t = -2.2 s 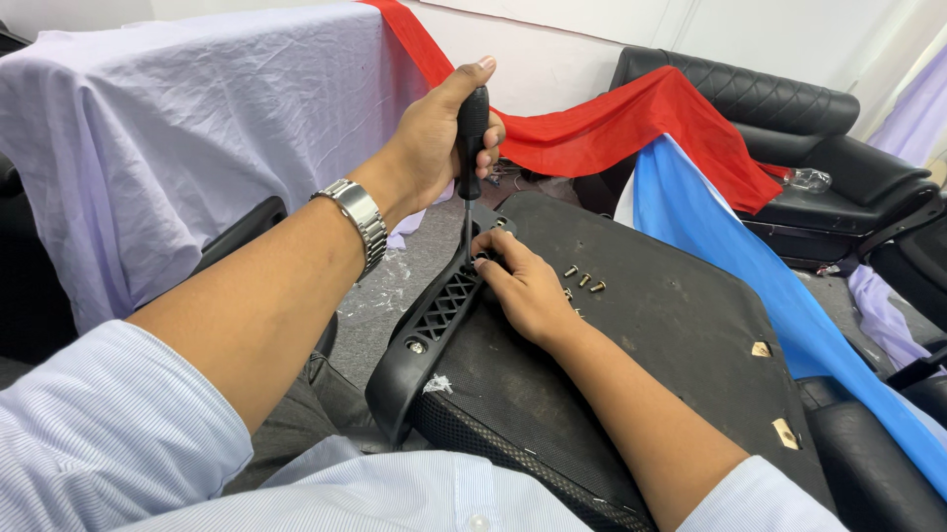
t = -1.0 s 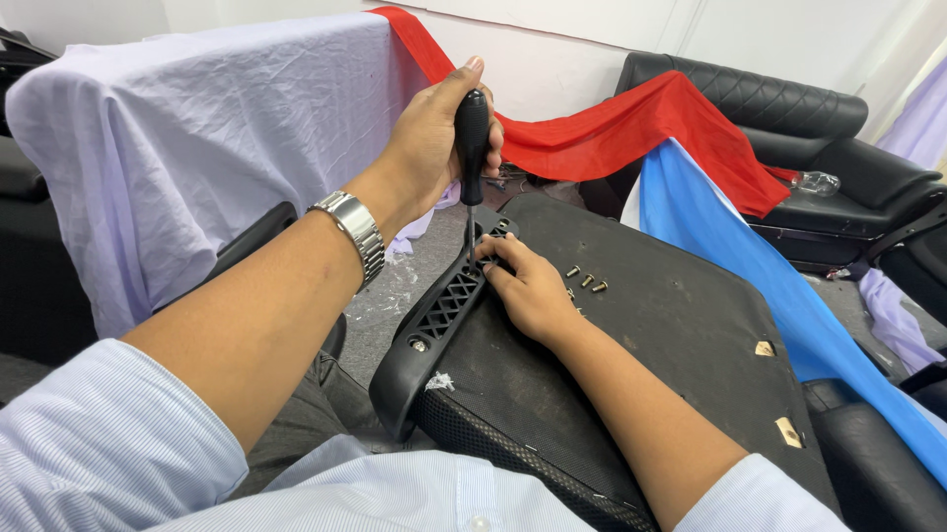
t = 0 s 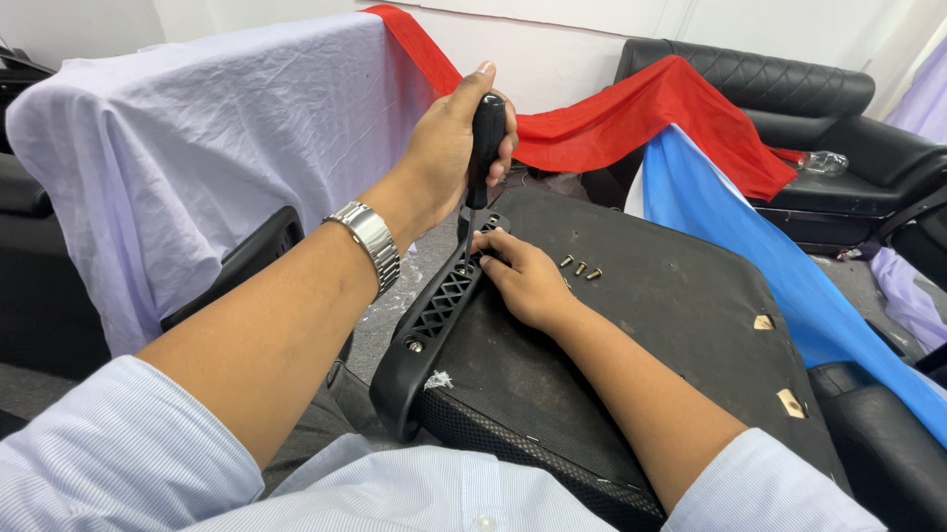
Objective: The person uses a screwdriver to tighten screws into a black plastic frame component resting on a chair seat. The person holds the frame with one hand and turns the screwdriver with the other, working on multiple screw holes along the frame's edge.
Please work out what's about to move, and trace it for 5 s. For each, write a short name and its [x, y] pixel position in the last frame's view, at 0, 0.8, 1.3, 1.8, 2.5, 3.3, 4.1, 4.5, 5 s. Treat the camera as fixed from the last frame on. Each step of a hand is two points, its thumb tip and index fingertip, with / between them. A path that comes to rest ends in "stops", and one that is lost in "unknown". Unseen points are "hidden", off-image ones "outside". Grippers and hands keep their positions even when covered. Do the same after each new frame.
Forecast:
left hand: [486, 61]/[506, 128] [487, 58]/[490, 127] [488, 62]/[494, 139] [469, 54]/[491, 123] [490, 60]/[489, 119] [486, 57]/[490, 120] [498, 62]/[505, 110] [474, 57]/[498, 118] [478, 59]/[486, 118]
right hand: [484, 261]/[476, 251] [484, 261]/[475, 252] [484, 262]/[476, 254] [486, 260]/[478, 252] [484, 262]/[487, 233] stops

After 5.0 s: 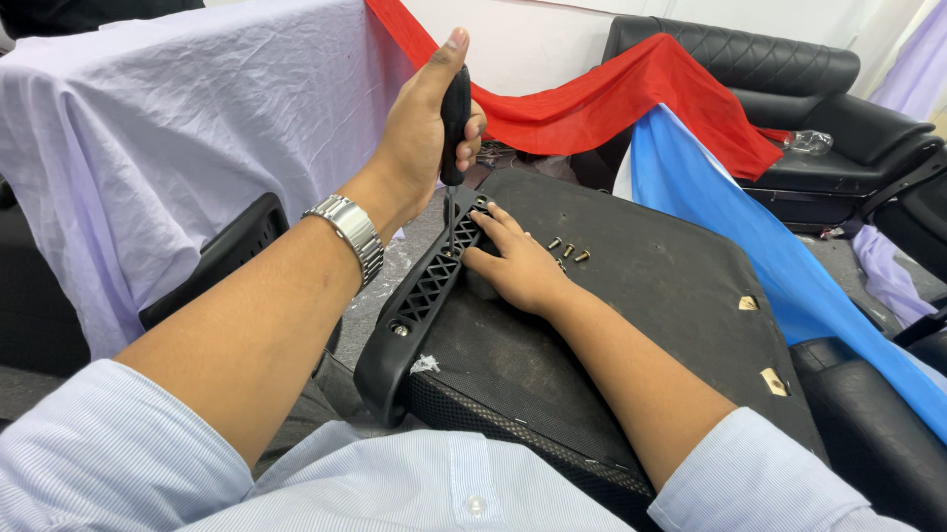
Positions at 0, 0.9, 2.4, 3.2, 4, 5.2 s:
black-handled screwdriver: [454, 130] [479, 142] [456, 139] [445, 138] [459, 133] [483, 136]
left hand: [457, 32]/[467, 97] [488, 47]/[501, 125] [455, 41]/[464, 113] [449, 37]/[455, 103] [472, 32]/[469, 98] [496, 36]/[508, 108]

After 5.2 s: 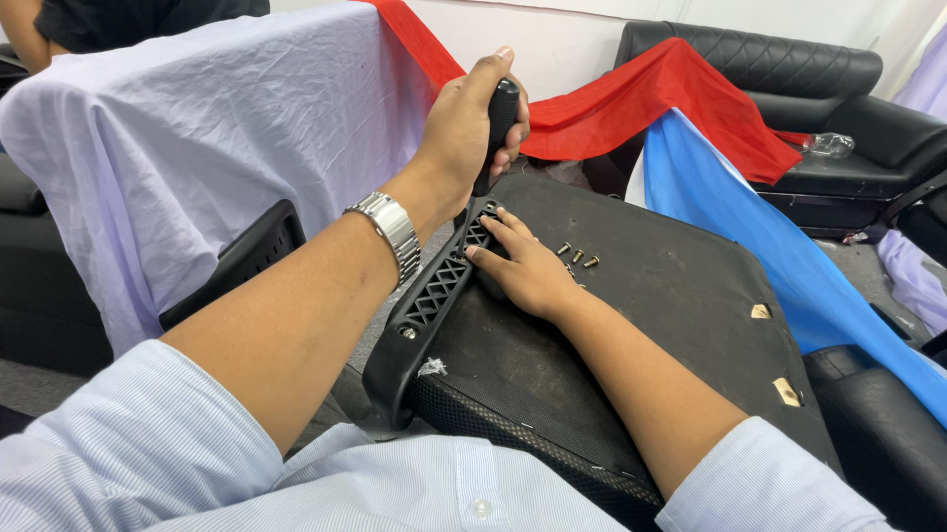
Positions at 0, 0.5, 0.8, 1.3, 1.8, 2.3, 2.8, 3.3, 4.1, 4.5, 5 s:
black-handled screwdriver: [494, 142] [483, 135] [476, 129] [485, 142] [474, 135] [460, 132] [471, 136] [472, 136] [467, 134] [481, 136] [480, 136]
left hand: [507, 44]/[519, 114] [501, 38]/[504, 81] [486, 33]/[487, 79] [504, 45]/[508, 98] [485, 47]/[487, 92] [450, 36]/[478, 92] [475, 36]/[490, 92] [486, 41]/[493, 91] [478, 31]/[480, 91] [495, 32]/[509, 104] [488, 36]/[501, 99]

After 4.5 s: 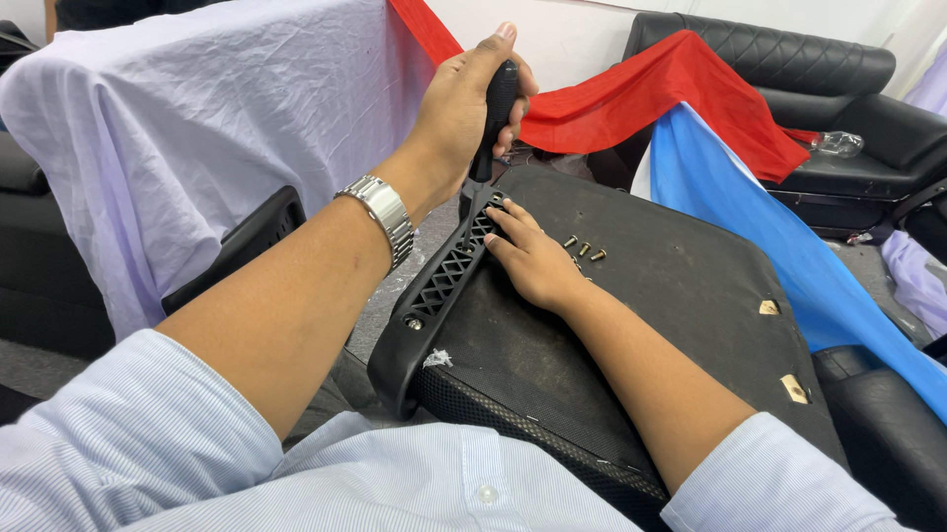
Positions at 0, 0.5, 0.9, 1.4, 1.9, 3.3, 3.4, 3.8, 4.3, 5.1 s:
black-handled screwdriver: [493, 126] [492, 126] [470, 124] [481, 122] [479, 121] [483, 122] [482, 121] [489, 121] [472, 118] [467, 118]
left hand: [511, 18]/[523, 94] [504, 23]/[514, 89] [476, 19]/[481, 88] [481, 15]/[501, 84] [481, 25]/[504, 86] [487, 28]/[510, 87] [486, 26]/[508, 87] [503, 30]/[502, 77] [468, 23]/[482, 76] [456, 21]/[479, 96]

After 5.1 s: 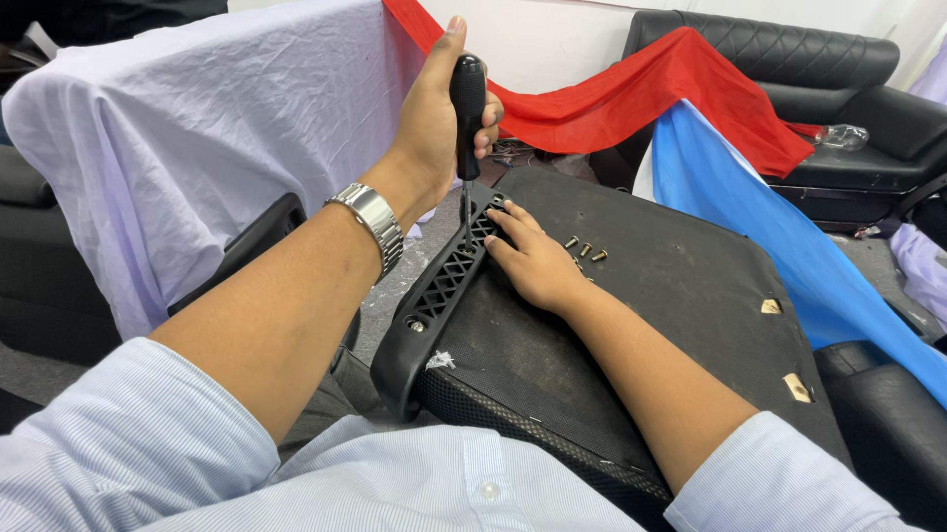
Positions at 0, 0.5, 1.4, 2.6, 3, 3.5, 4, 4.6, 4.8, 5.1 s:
black-handled screwdriver: [468, 121] [466, 120] [477, 121] [476, 120] [477, 119] [500, 121] [526, 154] [524, 154] [525, 155] [532, 149]
left hand: [455, 26]/[478, 99] [455, 25]/[489, 83] [477, 30]/[490, 81] [465, 28]/[492, 92] [461, 32]/[489, 85] [483, 69]/[521, 122] [509, 122]/[537, 146] [480, 244]/[476, 214] [489, 277]/[469, 231] [497, 283]/[473, 231]

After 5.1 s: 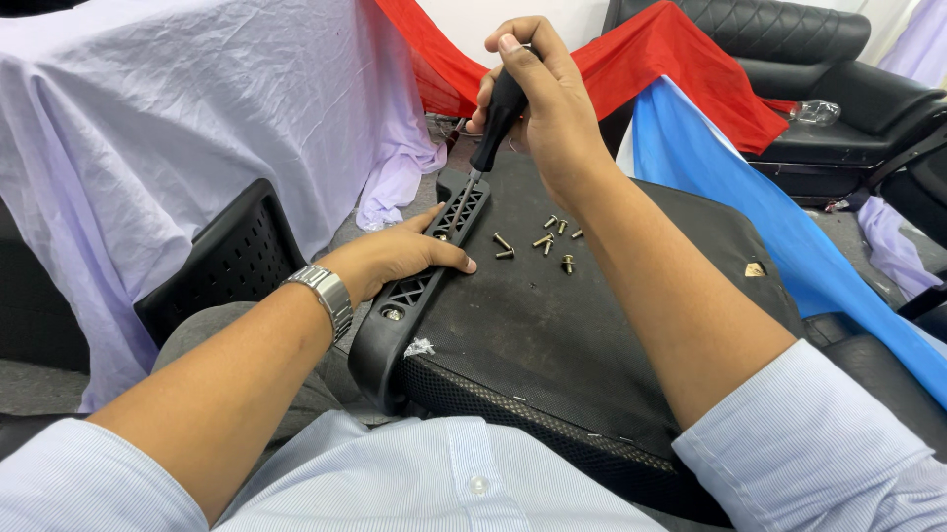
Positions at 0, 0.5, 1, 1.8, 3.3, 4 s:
black-handled screwdriver: [499, 121] [489, 71] [486, 107] [474, 108] [440, 108] [461, 118]
left hand: [470, 267]/[443, 212] [468, 271]/[443, 210] [471, 269]/[444, 203] [472, 267]/[445, 201] [463, 269]/[426, 202] [458, 265]/[425, 200]
right hand: [507, 38]/[490, 49] outside/[485, 0] [496, 3]/[480, 30] [481, 12]/[466, 39] [457, 17]/[419, 67] [476, 17]/[458, 74]

